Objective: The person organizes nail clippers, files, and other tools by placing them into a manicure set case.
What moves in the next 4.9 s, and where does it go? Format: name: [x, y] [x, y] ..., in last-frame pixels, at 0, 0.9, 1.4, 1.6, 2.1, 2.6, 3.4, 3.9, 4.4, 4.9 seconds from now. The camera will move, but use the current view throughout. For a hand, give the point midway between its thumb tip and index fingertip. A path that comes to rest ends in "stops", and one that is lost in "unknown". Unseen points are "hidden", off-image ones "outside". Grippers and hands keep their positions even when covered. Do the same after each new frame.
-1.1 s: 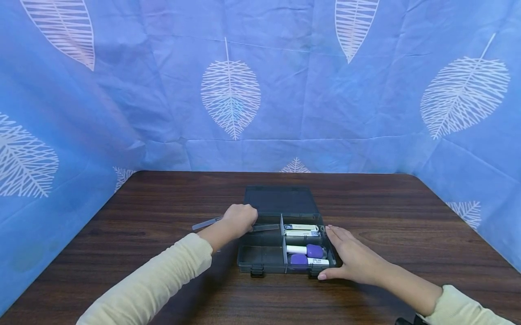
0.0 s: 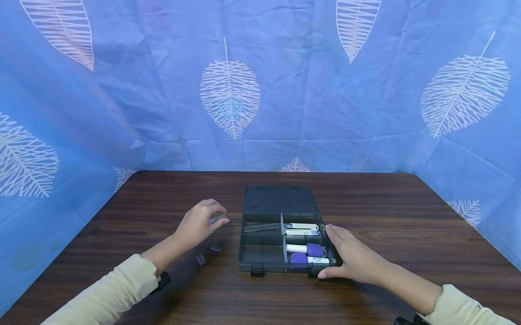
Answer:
clear glass nail file with printed end: [212, 220] [210, 224] [211, 224] [211, 225] [211, 226] [212, 228] [220, 219] [225, 214] [242, 218] [261, 226]
left hand: [233, 218] [204, 227] [203, 230] [203, 231] [202, 229] [203, 230] [210, 219] [215, 215] [231, 217] [249, 223]

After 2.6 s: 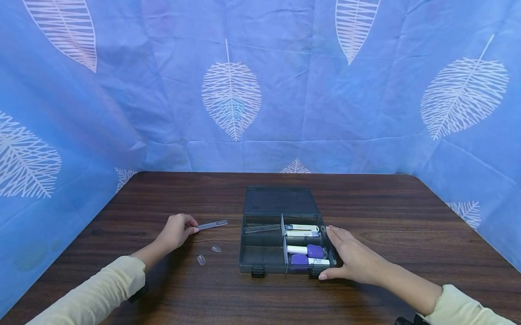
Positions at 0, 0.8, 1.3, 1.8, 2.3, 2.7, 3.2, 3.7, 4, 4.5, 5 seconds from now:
clear glass nail file with printed end: [212, 225] [219, 216] [224, 211] [241, 213] [259, 221] [262, 230] [259, 233] hidden hidden hidden hidden
left hand: [203, 229] [210, 218] [215, 214] [231, 216] [249, 222] [256, 228] [257, 235] [256, 234] [259, 231] [242, 226] [223, 238]

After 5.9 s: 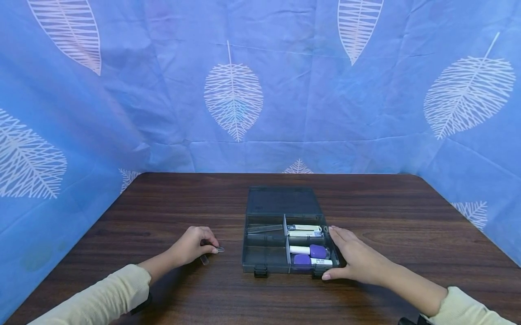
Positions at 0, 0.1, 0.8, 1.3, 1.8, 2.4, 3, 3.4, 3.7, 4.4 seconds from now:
clear artificial nail tip: [219, 249] [219, 249] [227, 233] [243, 234] [266, 246] [269, 256] stops
left hand: [224, 251] [224, 251] [232, 234] [247, 237] [270, 249] [275, 256] [270, 242] [241, 242] [218, 253] [210, 262]

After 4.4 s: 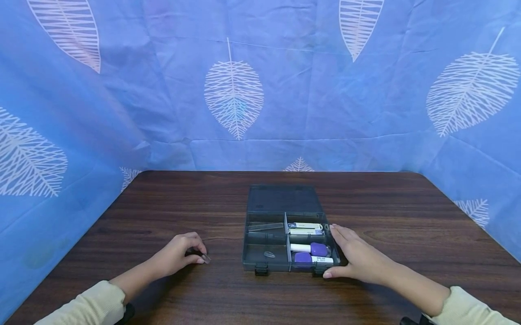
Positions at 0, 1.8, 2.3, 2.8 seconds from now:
clear artificial nail tip: [206, 258] [239, 248] [257, 250] hidden
left hand: [211, 260] [244, 250] [261, 252] [262, 257]

